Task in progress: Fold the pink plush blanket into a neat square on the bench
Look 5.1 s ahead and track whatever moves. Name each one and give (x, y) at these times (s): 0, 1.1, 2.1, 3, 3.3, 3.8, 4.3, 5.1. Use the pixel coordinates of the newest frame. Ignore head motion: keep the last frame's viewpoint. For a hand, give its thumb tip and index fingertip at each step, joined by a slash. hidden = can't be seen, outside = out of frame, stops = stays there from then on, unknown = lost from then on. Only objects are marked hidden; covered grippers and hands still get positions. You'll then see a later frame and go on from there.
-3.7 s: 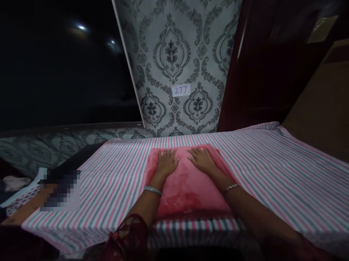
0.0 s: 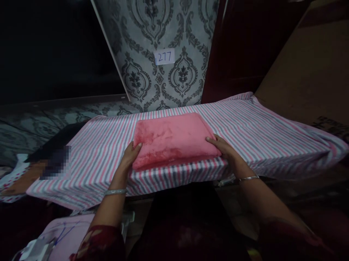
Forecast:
left hand: (142, 144)/(140, 143) (141, 162)/(138, 162) (133, 156)/(128, 152) (173, 149)/(168, 138) (170, 145)/(165, 135) (155, 145)/(148, 137) (156, 124)/(155, 120) (155, 128)/(150, 122)
right hand: (205, 138)/(204, 135) (210, 148)/(215, 148) (221, 140)/(223, 134) (198, 139)/(199, 130) (197, 135)/(198, 127) (184, 138)/(184, 128) (158, 146)/(155, 136) (171, 124)/(170, 119)

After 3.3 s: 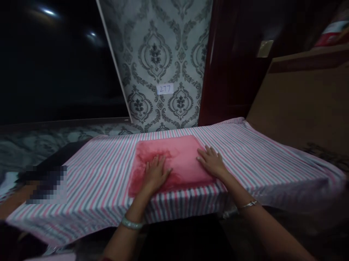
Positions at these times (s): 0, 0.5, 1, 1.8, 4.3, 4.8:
pink plush blanket: (172, 163) (172, 163) (172, 163) (172, 163) (168, 135) (161, 133)
left hand: (169, 167)/(164, 156) (153, 166)/(147, 157) (155, 145)/(155, 141) (154, 148)/(150, 142) (141, 92)/(140, 91) (123, 114)/(122, 112)
right hand: (195, 157)/(196, 149) (183, 160)/(183, 150) (156, 168)/(154, 157) (170, 145)/(169, 140) (192, 162)/(176, 159) (193, 132)/(191, 128)

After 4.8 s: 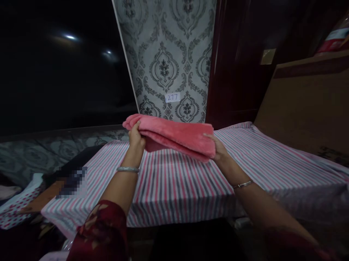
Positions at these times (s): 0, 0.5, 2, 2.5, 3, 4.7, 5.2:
pink plush blanket: (172, 136) (178, 163) (175, 167) stops
left hand: (140, 120)/(139, 119) (145, 181)/(145, 178) (151, 145)/(149, 147) (147, 150)/(144, 152) (149, 158)/(146, 161) (137, 180)/(138, 190) (140, 181)/(139, 187)
right hand: (201, 136)/(199, 132) (202, 161)/(198, 162) (189, 144)/(191, 141) (189, 146)/(191, 145) (189, 146)/(192, 145) (190, 148)/(192, 148) unknown

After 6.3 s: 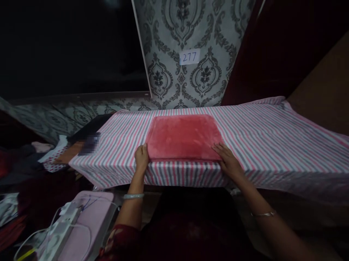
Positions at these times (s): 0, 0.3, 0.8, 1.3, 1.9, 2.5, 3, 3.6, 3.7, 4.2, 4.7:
left hand: (145, 144)/(147, 150) (150, 149)/(143, 142) (162, 157)/(171, 145) (163, 158)/(168, 147) (170, 120)/(170, 118) (158, 117)/(156, 122) unknown
right hand: (220, 159)/(210, 147) (225, 159)/(217, 146) (214, 157)/(203, 148) (208, 161)/(205, 150) (191, 116)/(192, 111) (188, 119)/(189, 118) stops

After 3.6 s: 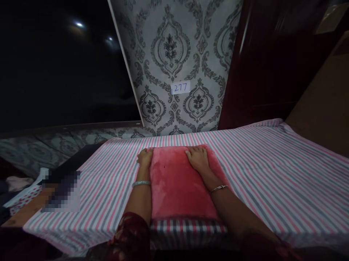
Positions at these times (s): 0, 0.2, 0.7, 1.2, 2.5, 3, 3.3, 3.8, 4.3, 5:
left hand: (151, 148)/(148, 150) (152, 148)/(149, 149) (150, 148)/(151, 150) (146, 152)/(147, 150) (161, 150)/(161, 150) (162, 150)/(159, 146) (170, 180)/(167, 164) (167, 184)/(165, 167) (154, 211)/(159, 190) (163, 207)/(176, 194)
right hand: (187, 151)/(188, 149) (187, 151)/(188, 149) (187, 151)/(188, 148) (187, 151)/(188, 148) (199, 150)/(198, 147) (199, 151)/(200, 146) (195, 174)/(193, 162) (203, 177)/(199, 165) (227, 213)/(218, 190) (218, 210)/(200, 195)

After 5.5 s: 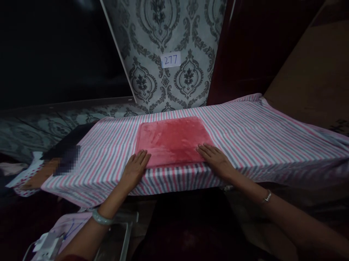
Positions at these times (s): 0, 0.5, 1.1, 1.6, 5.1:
pink plush blanket: (173, 141) (173, 141) (170, 133) (174, 131) (179, 143)
left hand: (140, 165)/(150, 155) (135, 168)/(141, 155) (127, 148)/(129, 137) (131, 108)/(129, 110) (145, 139)/(141, 139)
right hand: (209, 158)/(196, 149) (214, 159)/(200, 148) (216, 135)/(208, 126) (208, 97)/(209, 97) (206, 134)/(208, 130)

